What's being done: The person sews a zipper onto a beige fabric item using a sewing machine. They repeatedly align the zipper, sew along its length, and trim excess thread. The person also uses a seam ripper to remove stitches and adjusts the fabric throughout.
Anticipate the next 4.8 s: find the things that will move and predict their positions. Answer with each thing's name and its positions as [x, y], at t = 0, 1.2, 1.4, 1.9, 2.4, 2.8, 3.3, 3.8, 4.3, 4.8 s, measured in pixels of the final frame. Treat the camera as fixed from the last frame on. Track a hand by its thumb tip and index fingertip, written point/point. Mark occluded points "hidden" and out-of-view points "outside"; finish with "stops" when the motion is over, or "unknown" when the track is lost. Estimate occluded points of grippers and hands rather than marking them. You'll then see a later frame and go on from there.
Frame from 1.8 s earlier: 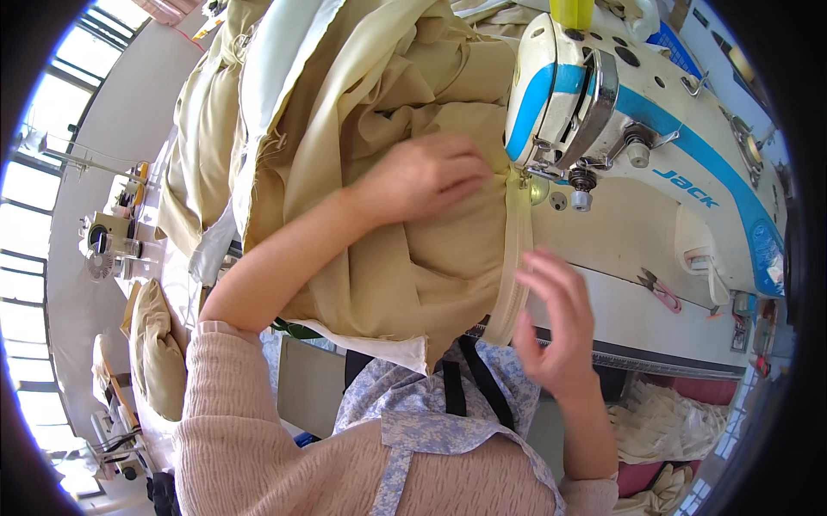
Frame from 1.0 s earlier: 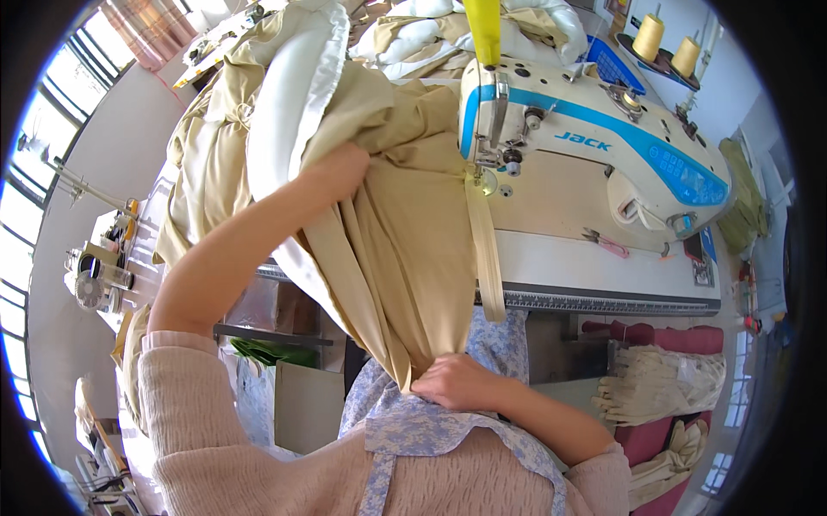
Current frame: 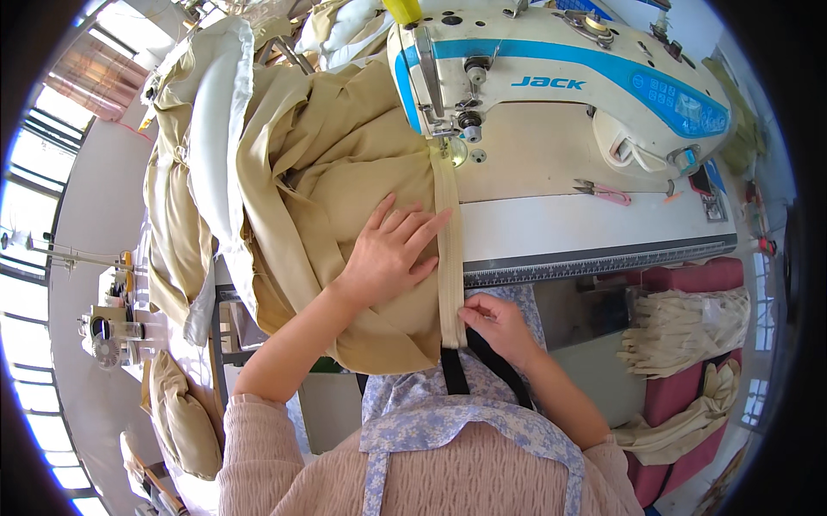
beige padded jacket with white lining: [310, 187] [320, 181] [318, 182] [308, 179] [314, 179] [311, 167] [313, 170] [300, 173] [307, 190] [313, 183]
beige zipper: [450, 245] [448, 234] [452, 237] [454, 228] [447, 229] [448, 225] [449, 217] [449, 197] stops
left hand: [425, 253]/[449, 212] [435, 234]/[445, 217] [437, 234]/[446, 219] [436, 210]/[441, 197] [431, 233]/[444, 209] [433, 224]/[442, 210] [433, 213]/[440, 202] [397, 191]/[389, 180] [434, 273]/[451, 230] [434, 251]/[450, 221]
right hand: [460, 314]/[459, 312] [466, 293]/[460, 284] [461, 296]/[449, 282] [454, 269]/[445, 259] [445, 316]/[432, 305] [453, 319]/[443, 303] [447, 306]/[438, 290] [438, 332]/[434, 316] [444, 340]/[430, 334] [451, 310]/[451, 297]

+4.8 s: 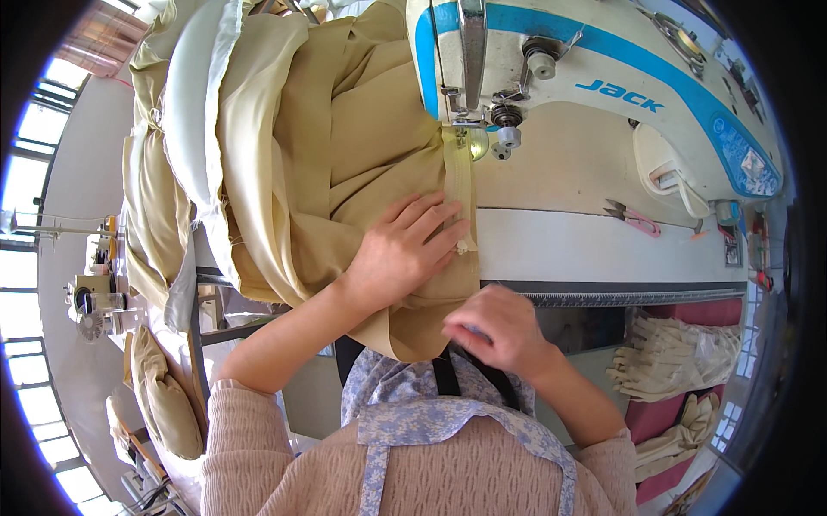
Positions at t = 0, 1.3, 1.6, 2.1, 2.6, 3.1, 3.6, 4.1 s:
beige padded jacket with white lining: [304, 161] [310, 149] [304, 153] [289, 141] [297, 133] [299, 130] [290, 124] [290, 110]
beige zipper: [460, 187] [461, 182] [461, 180] [459, 160] [460, 161] [458, 156] [456, 149] [456, 147]
left hand: [438, 253]/[462, 224] [442, 237]/[458, 221] [446, 239]/[456, 225] [441, 195]/[451, 182] [435, 199]/[463, 176] [437, 200]/[462, 185] [436, 177]/[459, 165] [432, 161]/[450, 152]
right hand: [449, 326]/[451, 313] [466, 310]/[452, 294] [469, 308]/[454, 296] [471, 262]/[457, 249] [472, 253]/[459, 236] [471, 255]/[459, 237] [471, 234]/[457, 215] [469, 216]/[457, 200]

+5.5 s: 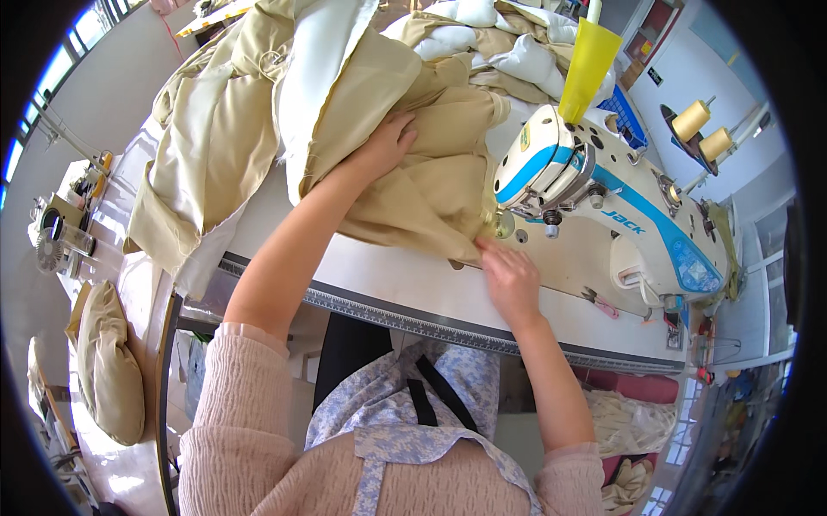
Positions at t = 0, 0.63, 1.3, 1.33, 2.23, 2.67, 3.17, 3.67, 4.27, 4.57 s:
beige padded jacket with white lining: [323, 129] [333, 165] [352, 167] [351, 172] [335, 210] [334, 220] [334, 222] [322, 198] [326, 208] [326, 217]
beige zipper: [488, 181] [459, 243] [442, 270] [450, 269] [466, 246] [462, 250] [463, 252] [461, 258] [461, 274] [456, 278]
thin orange and white pen-like tool: hidden hidden [647, 321] [648, 319] [483, 286] [472, 282] [476, 283] [482, 297] [489, 316] [493, 326]
left hand: [412, 128]/[410, 117] [455, 182]/[455, 155] [419, 214]/[443, 197] [424, 230]/[449, 214] [413, 324]/[426, 302] [412, 329]/[425, 303] [409, 328]/[425, 304] [441, 210]/[443, 191] [405, 342]/[433, 319] [398, 336]/[421, 312]
right hand: [485, 262]/[478, 253] [403, 367]/[373, 346] [637, 329]/[639, 316] [638, 330]/[640, 320] [464, 280]/[454, 281] [445, 280]/[445, 284] [452, 281]/[448, 285] [435, 331]/[423, 301] [381, 390]/[376, 379] [488, 306]/[462, 321]

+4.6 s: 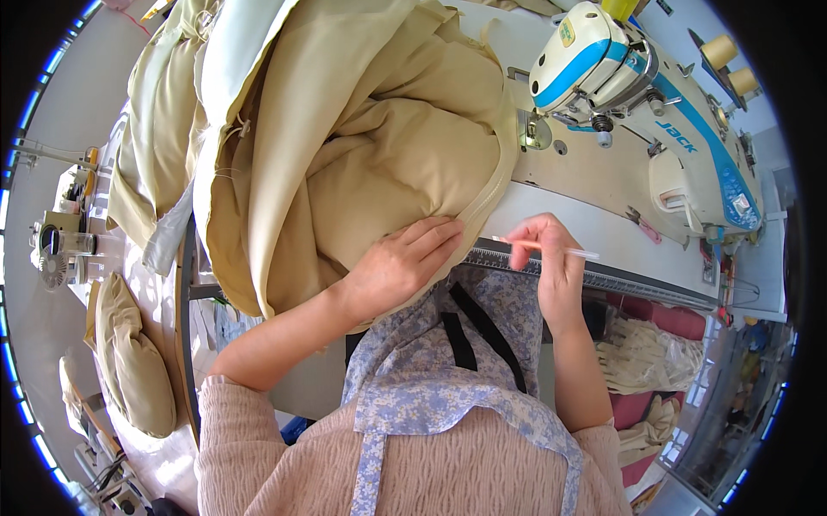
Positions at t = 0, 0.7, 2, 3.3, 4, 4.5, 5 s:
beige padded jacket with white lining: [329, 142] [327, 152] [296, 122] [305, 141] [311, 145] [311, 148] [311, 135]
beige zipper: [491, 193] [495, 176] [451, 204] [459, 197] [473, 171] [475, 157] [481, 158]
thin orange and white pen-like tool: [543, 248] [502, 209] hidden hidden [503, 197] [492, 198] [531, 184]
left hand: [431, 267]/[455, 236] [436, 265]/[456, 236] [426, 87]/[422, 85] [436, 236]/[456, 186] [442, 237]/[462, 187] [446, 238]/[456, 188] [469, 185]/[473, 157]
right hand: [537, 224]/[505, 244] [474, 206]/[473, 213] [395, 332]/[388, 319] [413, 338]/[406, 327] [477, 195]/[473, 201] [466, 198]/[466, 204] [528, 177]/[505, 177]

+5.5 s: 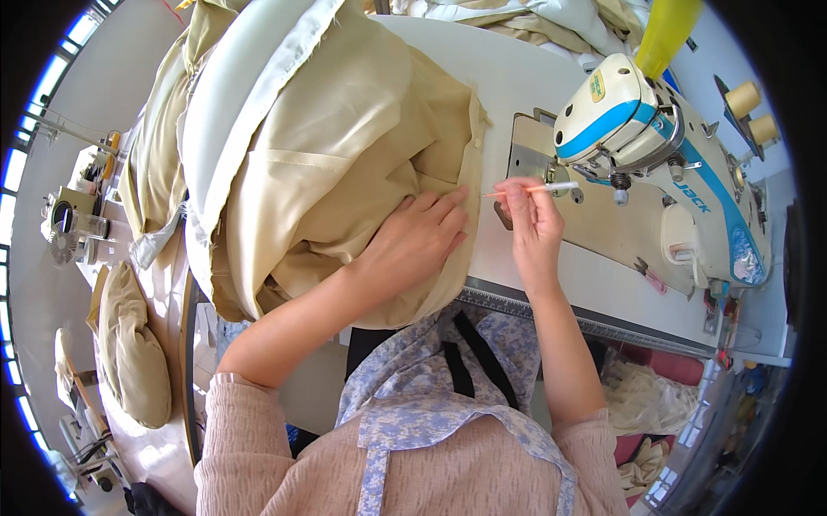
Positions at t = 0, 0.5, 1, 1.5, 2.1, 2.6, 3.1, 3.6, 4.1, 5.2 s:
beige padded jacket with white lining: [310, 161] [311, 167] [313, 166] [314, 129] [322, 119] [293, 122] [270, 134] [261, 164] [219, 244] [222, 228]
beige zipper: [469, 206] [470, 217] [471, 216] [460, 216] [442, 219] [459, 194] [455, 162] [386, 255] [299, 346] [290, 324]
thin orange and white pen-like tool: [532, 188] [502, 174] [501, 173] [630, 264] [683, 284] hidden hidden hidden hidden hidden
left hand: [454, 241]/[462, 209] [454, 240]/[465, 205] [454, 243]/[465, 208] [439, 154]/[446, 141] [454, 141]/[446, 135] [449, 138]/[449, 139] [445, 198]/[449, 200] [272, 365]/[274, 361] [289, 323]/[296, 319] [234, 322]/[275, 304]
right hand: [512, 185]/[500, 185] [480, 172]/[476, 175] [479, 172]/[472, 175] [626, 256]/[613, 246] [682, 271]/[669, 272] [560, 242]/[548, 239] [437, 87]/[463, 125] [456, 54]/[475, 80] [315, 258]/[348, 247] [310, 337]/[329, 333]

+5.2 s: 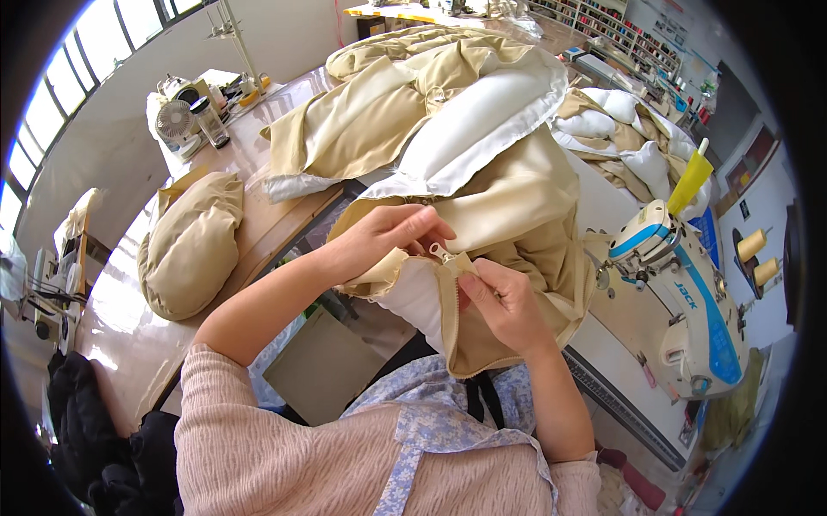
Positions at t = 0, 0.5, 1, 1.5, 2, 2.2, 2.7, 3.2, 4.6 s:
beige padded jacket with white lining: [452, 187] [461, 188] [444, 185] [407, 227] [426, 192] [436, 73] [481, 169] [455, 152] [379, 86]
beige zipper: [452, 264] [443, 278] [539, 254] [550, 334] [524, 292] [426, 272] [409, 297] [490, 353] [476, 261]
left hand: [436, 237]/[443, 250] [454, 363]/[440, 356] [408, 249]/[406, 261] [331, 340]/[337, 328] [276, 249]/[279, 231] [255, 71]/[253, 56] [444, 99]/[454, 76] [409, 150]/[416, 146] outside
right hand: [460, 279]/[461, 289] [453, 279]/[464, 288] [485, 285]/[497, 279] [586, 227]/[567, 231] [544, 105]/[540, 106] [612, 15]/[603, 16] [432, 295]/[415, 307] [521, 336]/[499, 339] [403, 176]/[417, 161]

